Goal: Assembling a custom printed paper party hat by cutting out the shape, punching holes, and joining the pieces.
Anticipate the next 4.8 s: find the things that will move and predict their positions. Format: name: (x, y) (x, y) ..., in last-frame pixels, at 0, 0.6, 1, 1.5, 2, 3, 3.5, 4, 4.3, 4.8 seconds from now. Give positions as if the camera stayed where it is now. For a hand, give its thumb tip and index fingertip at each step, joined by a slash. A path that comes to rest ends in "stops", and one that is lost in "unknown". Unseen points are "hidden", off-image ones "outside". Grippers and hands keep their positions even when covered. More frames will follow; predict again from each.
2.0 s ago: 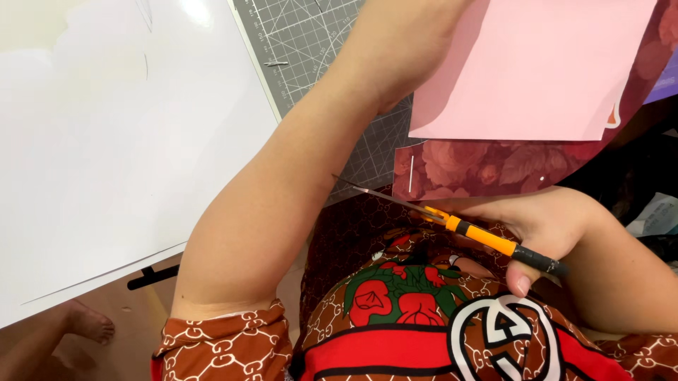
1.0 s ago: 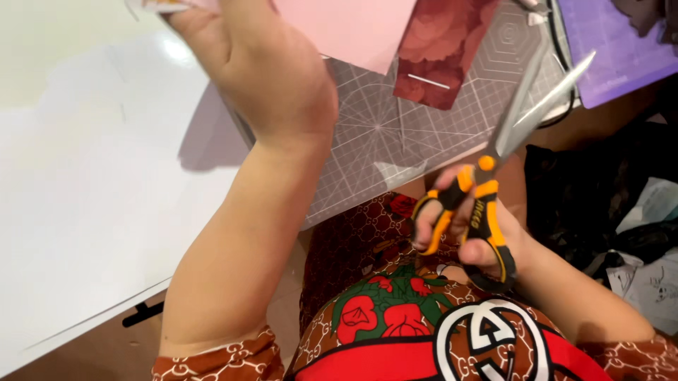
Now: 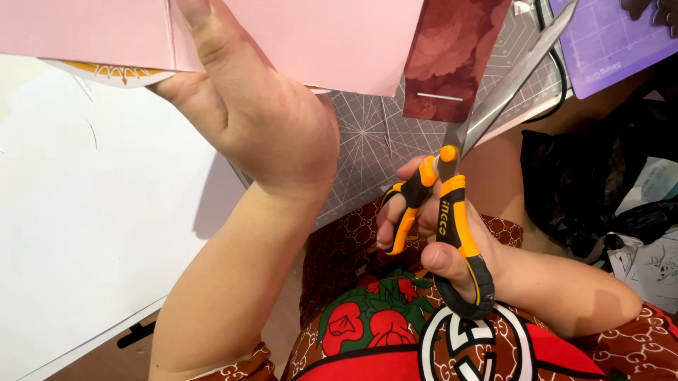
pink and red floral paper hat cutout: (302, 40) (304, 40) (302, 42) (307, 42) (307, 43) (308, 43) (306, 30) (252, 20) (277, 19) (290, 23)
orange and black scissors: (447, 164) (449, 170) (449, 171) (450, 169) (453, 167) (452, 165) (595, 75) outside (566, 3) (529, 23)
left hand: (182, 6)/outside (184, 8)/outside (186, 4)/outside (186, 9)/outside (192, 11)/outside (193, 11)/outside outside outside (192, 8)/outside (216, 42)/outside
right hand: (428, 253)/(401, 175) (433, 265)/(402, 181) (435, 266)/(400, 182) (436, 265)/(403, 179) (436, 260)/(404, 180) (420, 242)/(410, 189) (545, 138)/(593, 62) (576, 42)/outside outside outside

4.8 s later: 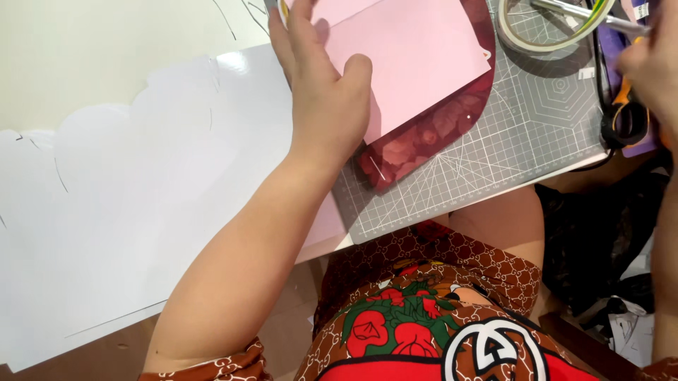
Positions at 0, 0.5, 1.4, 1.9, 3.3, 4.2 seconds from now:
pink and red floral paper hat cutout: (403, 61) (400, 71) (405, 79) stops
silver craft knife: (604, 17) (567, 70) (470, 208) stops
left hand: (348, 67)/outside (365, 87)/(378, 50) (364, 161)/(358, 117) (362, 164)/(367, 114) (369, 163)/(365, 115) (370, 161)/(367, 116)
right hand: (634, 53)/(643, 22) (642, 107)/(659, 85) (407, 184)/(416, 164) (400, 189)/(406, 184) (403, 185)/(405, 182) (401, 183)/(403, 184)

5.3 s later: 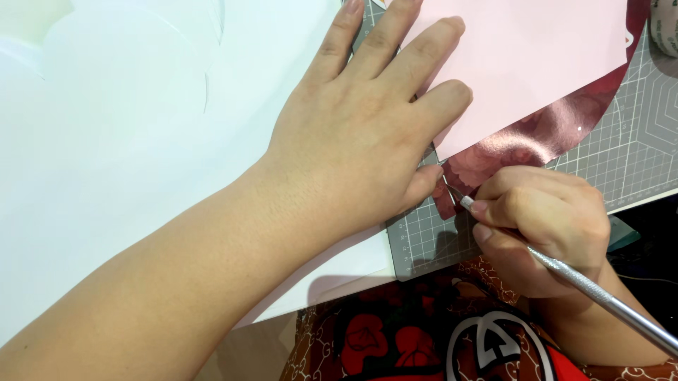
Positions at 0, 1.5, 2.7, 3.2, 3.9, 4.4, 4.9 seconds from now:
right hand: (483, 206)/(497, 227) (482, 228)/(492, 238) (482, 210)/(484, 207) (479, 210)/(475, 204) (477, 203)/(486, 213) (479, 211)/(501, 225) (487, 221)/(494, 228)

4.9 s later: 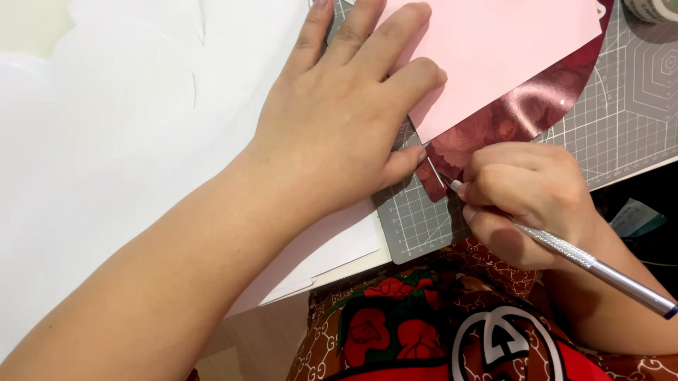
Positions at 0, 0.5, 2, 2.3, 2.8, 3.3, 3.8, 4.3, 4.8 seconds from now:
silver craft knife: (561, 248) (561, 259) (564, 258) (563, 258) (556, 269) (474, 294) (608, 219) (581, 254) (571, 253)
right hand: (472, 196)/(482, 204) (474, 196)/(488, 215) (473, 205)/(490, 207) (474, 202)/(489, 206) (473, 198)/(496, 215) (439, 225)/(470, 231) (505, 191)/(504, 170) (492, 211)/(495, 202) (488, 208)/(491, 202)

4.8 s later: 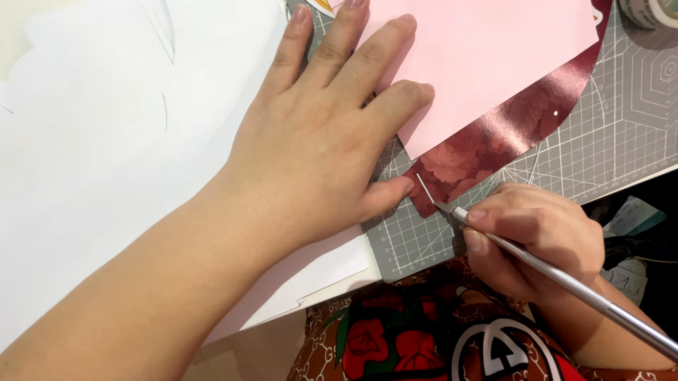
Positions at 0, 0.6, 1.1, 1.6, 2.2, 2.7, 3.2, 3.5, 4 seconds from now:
silver craft knife: (561, 278) (516, 307) (575, 219) (550, 234) (546, 240) (489, 271) (611, 180) (608, 201) (606, 202)
left hand: (404, 189)/(413, 101) (405, 185)/(413, 99) (407, 184)/(414, 97) (402, 180)/(415, 99) (401, 182)/(412, 101) (404, 180)/(414, 98) (395, 176)/(415, 99) (393, 178)/(431, 128) (409, 191)/(406, 149)
right hand: (476, 228)/(479, 222) (452, 242)/(454, 224) (478, 197)/(480, 183) (463, 193)/(461, 182) (455, 194)/(452, 183) (450, 215)/(434, 195) (511, 178)/(512, 160) (494, 191)/(500, 174) (509, 192)/(513, 169)

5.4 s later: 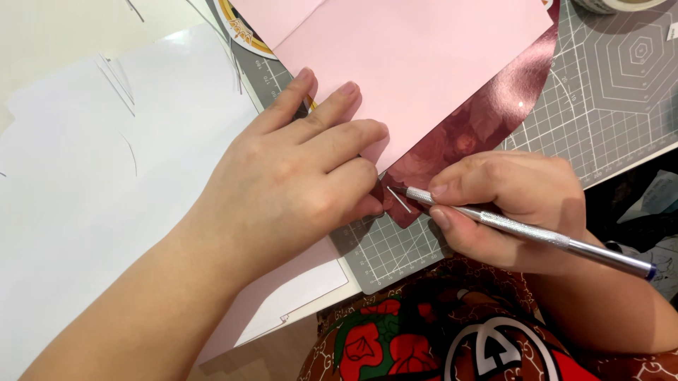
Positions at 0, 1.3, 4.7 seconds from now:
pink and red floral paper hat cutout: (413, 58) (413, 58) (367, 56)
silver craft knife: (524, 231) (560, 197) (498, 37)
left hand: (396, 185)/(352, 173) (394, 195)/(381, 170) (390, 211)/(398, 197)
right hand: (432, 212)/(441, 198) (476, 193)/(475, 177) (488, 16)/outside

